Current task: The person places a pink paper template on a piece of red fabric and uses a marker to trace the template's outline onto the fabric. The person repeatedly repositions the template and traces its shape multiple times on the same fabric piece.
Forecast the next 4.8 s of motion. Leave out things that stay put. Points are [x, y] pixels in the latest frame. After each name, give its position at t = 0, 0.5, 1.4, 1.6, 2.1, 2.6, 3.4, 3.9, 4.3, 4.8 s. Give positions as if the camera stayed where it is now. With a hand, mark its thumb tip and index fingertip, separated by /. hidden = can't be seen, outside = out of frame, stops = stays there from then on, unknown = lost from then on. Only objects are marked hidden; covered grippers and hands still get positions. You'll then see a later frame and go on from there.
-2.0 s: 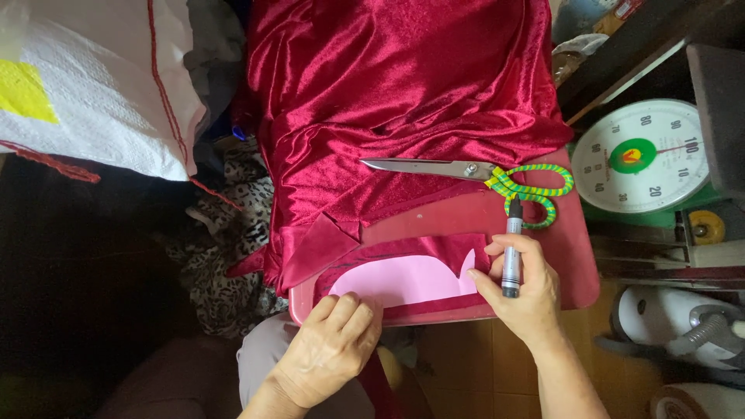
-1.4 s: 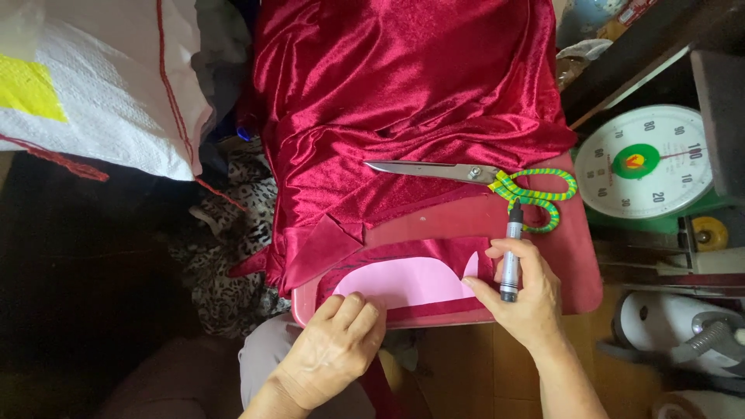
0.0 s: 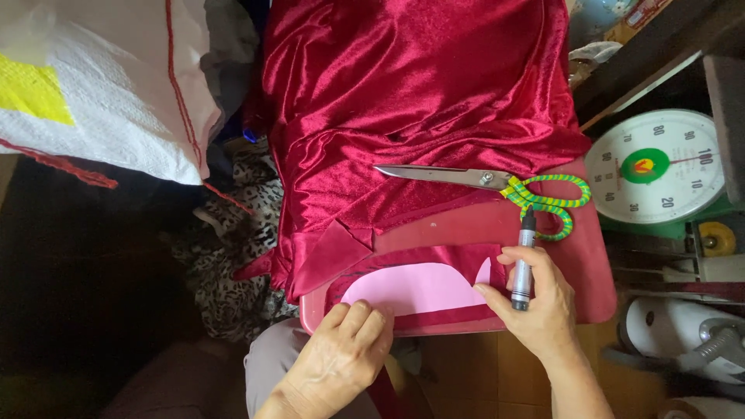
black and silver marker: [524, 260] [524, 259] [520, 257] [522, 260] [521, 259] [522, 260] [517, 260] [515, 259] [514, 260] [395, 289]
pink paper template: [414, 289] [414, 289] [412, 288] [411, 289] [411, 287] [411, 289] [409, 290] [411, 288] [411, 289] [404, 300]
left hand: [375, 331]/[389, 313] [378, 340]/[389, 312] [387, 369]/[382, 322] [376, 369]/[373, 322] [392, 368]/[373, 312] [388, 359]/[377, 313] [378, 348]/[375, 308] [424, 373]/[404, 305] [425, 363]/[399, 306] [419, 364]/[397, 311]
right hand: [479, 288]/[507, 257] [479, 289]/[507, 256] [480, 286]/[505, 253] [482, 287]/[506, 254] [479, 289]/[504, 256] [479, 291]/[503, 259] [479, 290]/[499, 256] [478, 294]/[497, 252] [478, 299]/[497, 250] [388, 291]/[369, 285]

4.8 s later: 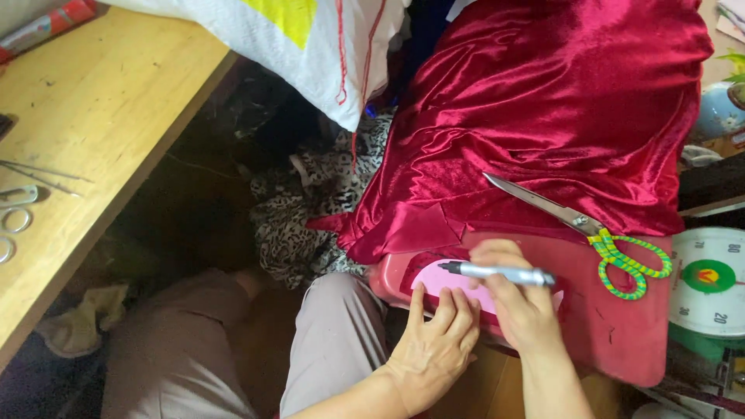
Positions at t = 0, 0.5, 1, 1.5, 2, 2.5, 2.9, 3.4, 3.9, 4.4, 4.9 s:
black and silver marker: [498, 274] [457, 264] [448, 263] [451, 260] [450, 262] [469, 258] [572, 274] [601, 306] [528, 292] [538, 295] [598, 307]
left hand: [473, 353]/[477, 298] [464, 340]/[474, 310] [464, 341]/[476, 315] [464, 343]/[477, 313] [465, 344]/[479, 315] [463, 342]/[473, 309] [462, 339]/[474, 300] [466, 350]/[476, 298] [466, 341]/[477, 300] [461, 339]/[476, 300] [459, 342]/[476, 300]
right hand: [491, 274]/[475, 263] [437, 277]/[443, 261] [426, 278]/[433, 261] [430, 271]/[436, 254] [428, 275]/[435, 256] [445, 265]/[460, 251] [548, 269]/[566, 258] [578, 306]/[589, 284] [505, 296]/[508, 281] [507, 302]/[520, 286] [564, 303]/[587, 293]

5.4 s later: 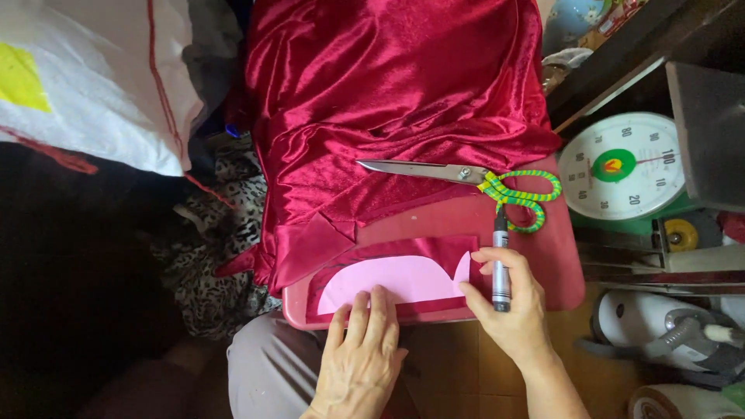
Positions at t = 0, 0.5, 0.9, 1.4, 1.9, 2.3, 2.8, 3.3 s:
black and silver marker: [501, 258] [499, 259] [498, 258] [470, 267] [383, 252] [367, 263] [367, 263] [369, 258]
left hand: [400, 355]/[390, 298] [397, 350]/[391, 296] [399, 349]/[392, 298] [400, 338]/[390, 293] [388, 352]/[378, 309] [311, 335]/[305, 318] [320, 320]/[319, 318] [314, 321]/[313, 321]
right hand: [462, 286]/[482, 256] [462, 286]/[479, 255] [463, 286]/[479, 255] [439, 287]/[451, 261] [366, 280]/[367, 249] [344, 304]/[351, 264] [345, 306]/[349, 266] [351, 296]/[354, 258]

